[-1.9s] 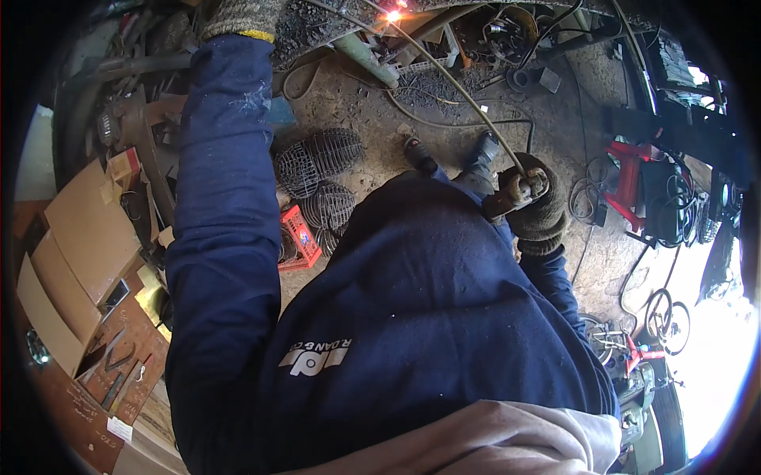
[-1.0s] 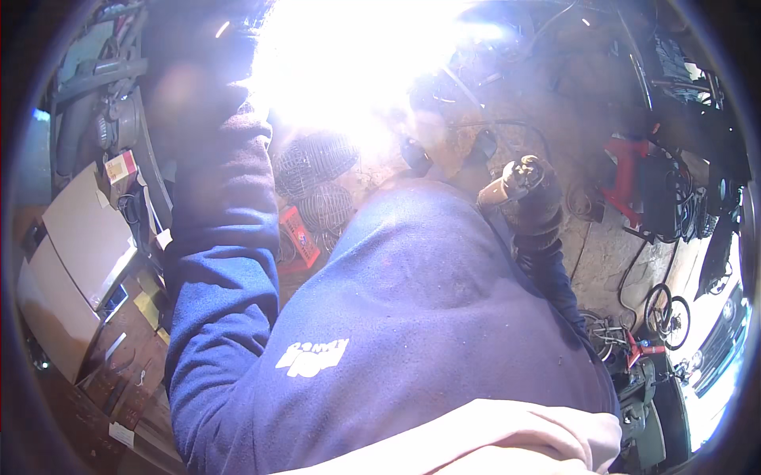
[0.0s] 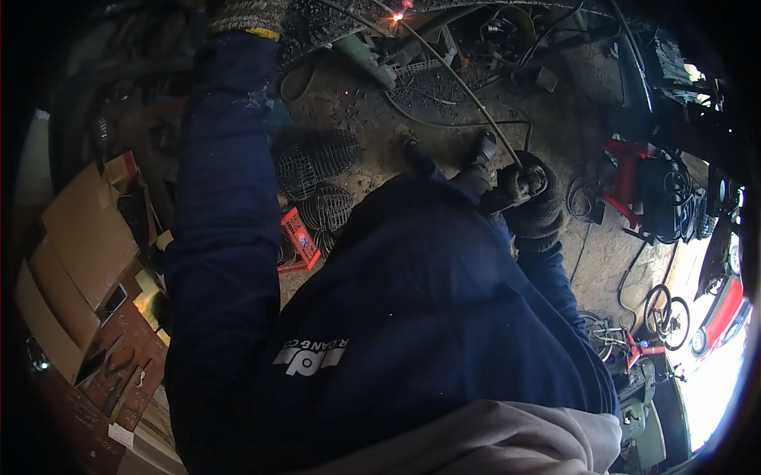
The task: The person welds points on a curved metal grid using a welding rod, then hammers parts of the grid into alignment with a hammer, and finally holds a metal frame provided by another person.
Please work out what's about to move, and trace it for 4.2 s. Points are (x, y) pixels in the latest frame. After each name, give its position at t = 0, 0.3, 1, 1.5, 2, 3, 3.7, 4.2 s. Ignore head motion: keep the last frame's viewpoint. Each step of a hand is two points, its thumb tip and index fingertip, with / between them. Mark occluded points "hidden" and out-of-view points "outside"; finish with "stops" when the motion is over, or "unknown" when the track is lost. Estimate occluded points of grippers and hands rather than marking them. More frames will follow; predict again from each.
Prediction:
curved metal wire grid: (339, 12) (340, 12) (344, 12) (346, 10) outside outside outside outside
welding electrode holder with rod: (517, 190) (518, 188) (525, 188) (517, 189) (514, 184) (615, 195) hidden hidden
right hand: (504, 179)/(509, 165) (496, 180)/(512, 157) (508, 175)/(519, 158) (493, 181)/(506, 158) (494, 177)/(505, 156) (588, 181)/(607, 165) unknown

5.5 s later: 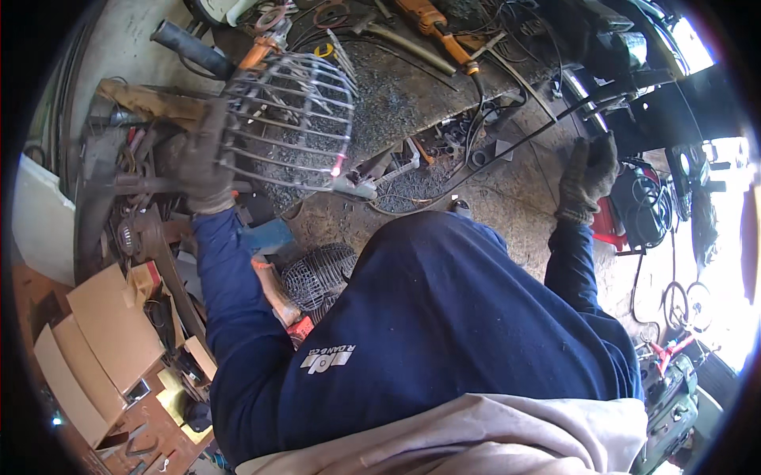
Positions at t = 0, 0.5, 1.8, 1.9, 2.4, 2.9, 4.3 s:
curved metal wire grid: (289, 123) (288, 157) (318, 142) (318, 143) (329, 134) stops
metal chipping hammer: (510, 70) (510, 70) (417, 147) (412, 148) (394, 161) (382, 151) (387, 152)
left hand: (227, 137)/(225, 101) (223, 168)/(226, 146) (268, 107)/(270, 87) (265, 104)/(265, 80) (299, 102)/(290, 84) (297, 105)/(298, 84) (304, 103)/(312, 86)
right hand: (581, 137)/(604, 132) (520, 94)/(531, 81) (439, 175)/(435, 172) (436, 177)/(432, 175) (420, 188)/(417, 178) (406, 180)/(400, 167) (408, 181)/(406, 174)

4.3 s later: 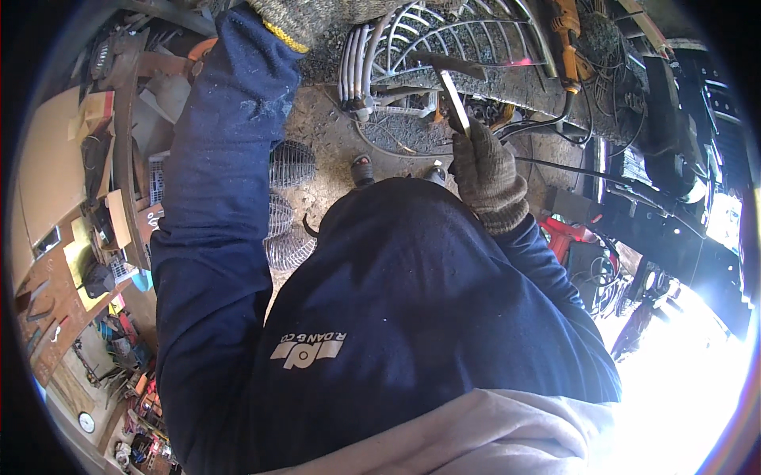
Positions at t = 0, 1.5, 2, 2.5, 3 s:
metal chipping hammer: (453, 95) (441, 93) (483, 101) (472, 91) (464, 90)
right hand: (455, 136)/(453, 127) (457, 137)/(458, 123) (476, 139)/(474, 125) (471, 137)/(471, 125) (466, 135)/(466, 126)

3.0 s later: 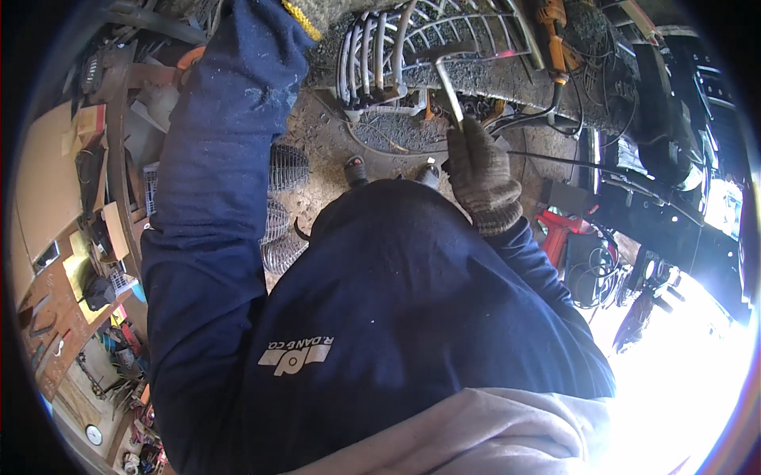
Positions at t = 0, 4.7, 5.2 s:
metal chipping hammer: (448, 85) (464, 88) (465, 92)
right hand: (452, 131)/(452, 122) (469, 131)/(474, 111) (469, 136)/(478, 118)

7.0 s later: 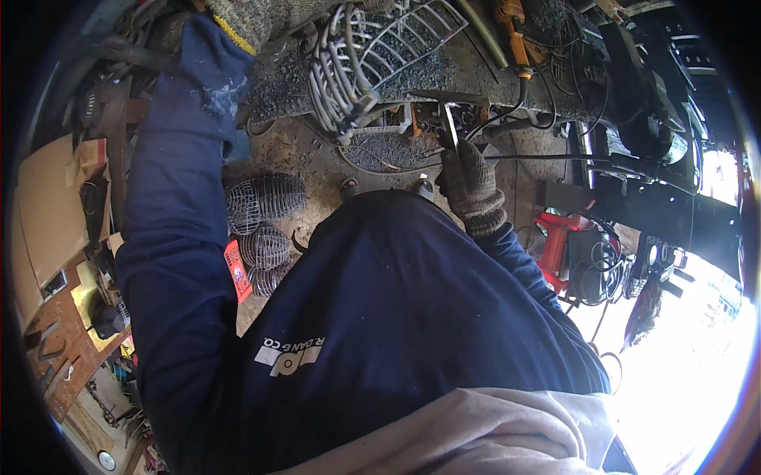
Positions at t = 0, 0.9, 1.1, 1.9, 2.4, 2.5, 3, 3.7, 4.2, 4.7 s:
curved metal wire grid: (375, 59) (373, 61) (372, 61) (376, 59) (385, 57) (380, 59) (388, 62) (384, 58) (387, 49) (388, 47)
metal chipping hammer: (451, 121) (426, 102) (432, 101) (435, 99) (438, 99) (444, 94) (436, 100) (458, 81) (444, 92) (457, 87)
right hand: (445, 153)/(443, 143) (426, 139)/(431, 125) (427, 139)/(432, 121) (429, 136)/(436, 118) (437, 133)/(440, 122) (439, 134)/(443, 124) (439, 133)/(443, 119) (448, 122)/(452, 105) (448, 126)/(453, 110) (444, 127)/(451, 115)

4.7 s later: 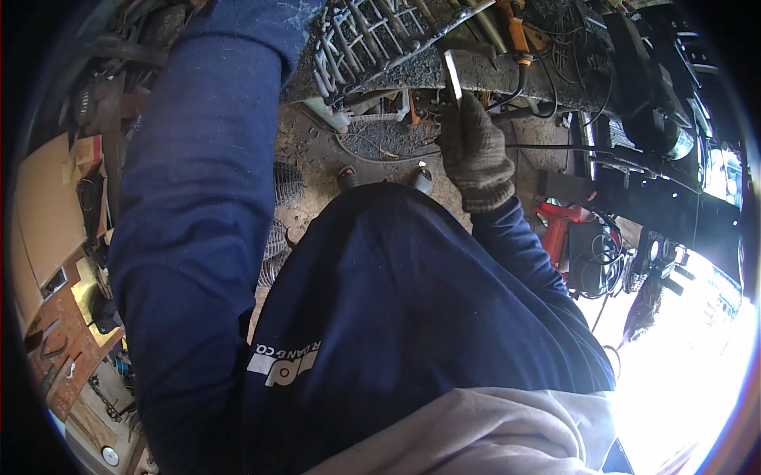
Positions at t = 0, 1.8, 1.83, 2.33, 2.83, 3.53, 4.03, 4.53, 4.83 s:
curved metal wire grid: (380, 33) (391, 38) (391, 39) (398, 36) (402, 39) (404, 42) (375, 51) (327, 48) (331, 47)
metal chipping hammer: (453, 74) (459, 73) (464, 73) (474, 69) (456, 78) (460, 75) (480, 86) (466, 93) (443, 75)
right hand: (440, 115)/(447, 103) (447, 121)/(455, 102) (451, 120)/(460, 101) (445, 120)/(454, 96) (451, 113)/(456, 102) (442, 115)/(449, 101) (462, 124)/(464, 111) (457, 128)/(456, 122) (439, 114)/(439, 104)

